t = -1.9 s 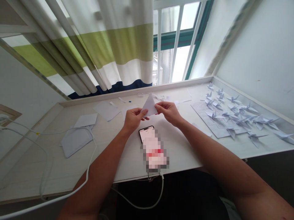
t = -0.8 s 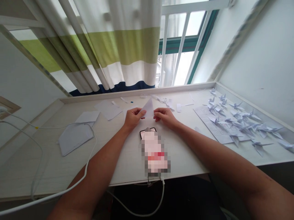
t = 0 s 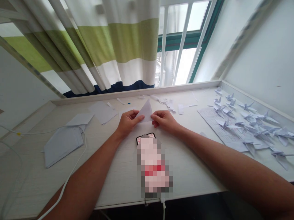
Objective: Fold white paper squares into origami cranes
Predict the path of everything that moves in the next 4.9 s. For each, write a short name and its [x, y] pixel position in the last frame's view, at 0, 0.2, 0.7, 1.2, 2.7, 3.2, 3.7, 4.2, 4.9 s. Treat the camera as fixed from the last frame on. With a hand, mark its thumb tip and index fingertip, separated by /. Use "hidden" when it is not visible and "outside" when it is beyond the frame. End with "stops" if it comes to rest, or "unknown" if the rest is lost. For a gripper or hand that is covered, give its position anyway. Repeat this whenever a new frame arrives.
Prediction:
white paper square: [146, 112] [146, 112] [146, 113] [146, 114] [149, 115] [149, 124] [150, 123] stops
left hand: [145, 115]/[144, 114] [145, 116]/[144, 114] [152, 121]/[144, 103] [152, 120]/[146, 103] [146, 113]/[143, 109] [148, 114]/[144, 108] [145, 112]/[145, 112] [146, 113]/[146, 111] [146, 117]/[145, 112]
right hand: [150, 116]/[153, 122] [151, 114]/[152, 119] [150, 114]/[152, 119] [151, 113]/[152, 118] [155, 109]/[156, 112] [152, 114]/[152, 117] [155, 112]/[152, 112] stops

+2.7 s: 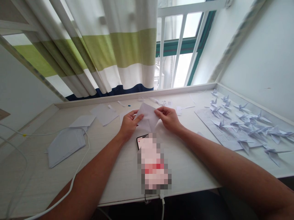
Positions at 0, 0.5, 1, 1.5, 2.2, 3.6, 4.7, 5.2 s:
white paper square: [148, 116] [148, 125] [149, 123] [150, 124] stops
left hand: [146, 114]/[143, 110] [148, 115]/[143, 109] [144, 113]/[144, 113] [145, 114]/[146, 113] [145, 118]/[145, 114] [144, 112]/[147, 119] [147, 117]/[148, 116] [147, 117]/[148, 116]
right hand: [154, 110]/[155, 113] [151, 115]/[151, 118] [153, 113]/[152, 113] [153, 113]/[152, 112] [153, 114]/[152, 114] [151, 115]/[152, 116] [151, 115]/[150, 115] [151, 115]/[150, 118]

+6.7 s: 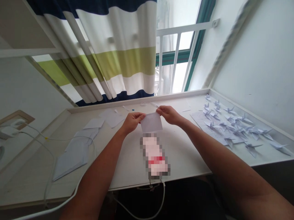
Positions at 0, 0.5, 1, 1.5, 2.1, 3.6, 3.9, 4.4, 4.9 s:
white paper square: [151, 123] [151, 124] [152, 125] [151, 124] [151, 130] [152, 130] [153, 126] [150, 128] [152, 125]
left hand: [147, 115]/[147, 115] [147, 119]/[148, 118] [146, 118]/[148, 120] [145, 117]/[145, 120] [150, 121]/[148, 125] [152, 120]/[149, 123] [151, 120]/[148, 123] [147, 120]/[140, 127] [153, 113]/[145, 119]
right hand: [155, 109]/[157, 115] [154, 115]/[154, 117] [155, 114]/[156, 117] [156, 113]/[157, 116] [151, 118]/[151, 121] [152, 116]/[153, 120] [154, 115]/[154, 118] [153, 116]/[153, 120] [156, 114]/[156, 117]

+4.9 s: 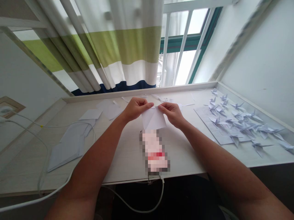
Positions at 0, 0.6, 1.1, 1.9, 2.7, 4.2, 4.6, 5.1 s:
white paper square: [153, 119] [153, 121] [149, 125] [148, 123] [149, 122] [149, 115] [149, 116] [148, 121]
left hand: [154, 105]/[145, 112] [151, 113]/[148, 117] [146, 117]/[146, 117] [148, 118]/[147, 114] [145, 113]/[146, 110] [142, 111]/[141, 108] [143, 112]/[142, 110] [146, 113]/[146, 112]
right hand: [158, 107]/[158, 110] [156, 109]/[155, 113] [151, 114]/[151, 116] [152, 114]/[150, 112] [153, 111]/[152, 111] [155, 110]/[154, 108] [155, 110]/[153, 109] [153, 111]/[154, 112]

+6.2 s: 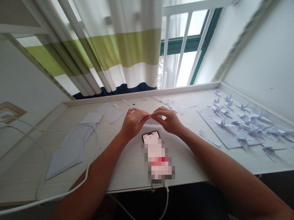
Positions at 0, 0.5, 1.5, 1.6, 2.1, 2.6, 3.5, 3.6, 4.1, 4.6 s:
white paper square: [151, 121] [159, 113] [153, 122] [153, 121] [153, 121] stops
left hand: [150, 117]/[151, 116] [138, 110]/[137, 108] [147, 115]/[147, 116] [147, 116]/[147, 116] [149, 117]/[149, 116] [149, 117]/[150, 118] [149, 117]/[151, 114] [148, 115]/[148, 110] [147, 113]/[145, 107] [146, 113]/[145, 110]
right hand: [152, 116]/[151, 118] [161, 107]/[161, 109] [154, 115]/[154, 116] [154, 114]/[154, 115] [153, 115]/[154, 116] [152, 116]/[150, 117] [152, 113]/[152, 111] [153, 113]/[152, 110] [154, 112]/[155, 110] [157, 111]/[155, 110]

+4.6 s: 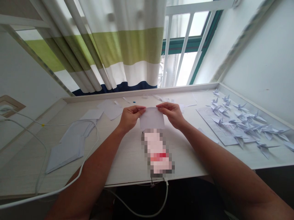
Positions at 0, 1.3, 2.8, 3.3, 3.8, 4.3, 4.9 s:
white paper square: [152, 119] [150, 121] [152, 124] [152, 122] [153, 124] [156, 119] [158, 120]
left hand: [147, 109]/[146, 108] [147, 108]/[148, 109] [152, 114]/[150, 116] [150, 112]/[149, 114] [151, 114]/[150, 114] [149, 109]/[151, 110] [151, 114]/[152, 114]
right hand: [158, 108]/[157, 107] [154, 113]/[155, 111] [155, 110]/[162, 119] [156, 112]/[154, 112] [155, 113]/[153, 112] [159, 107]/[158, 107] [160, 106]/[160, 110]

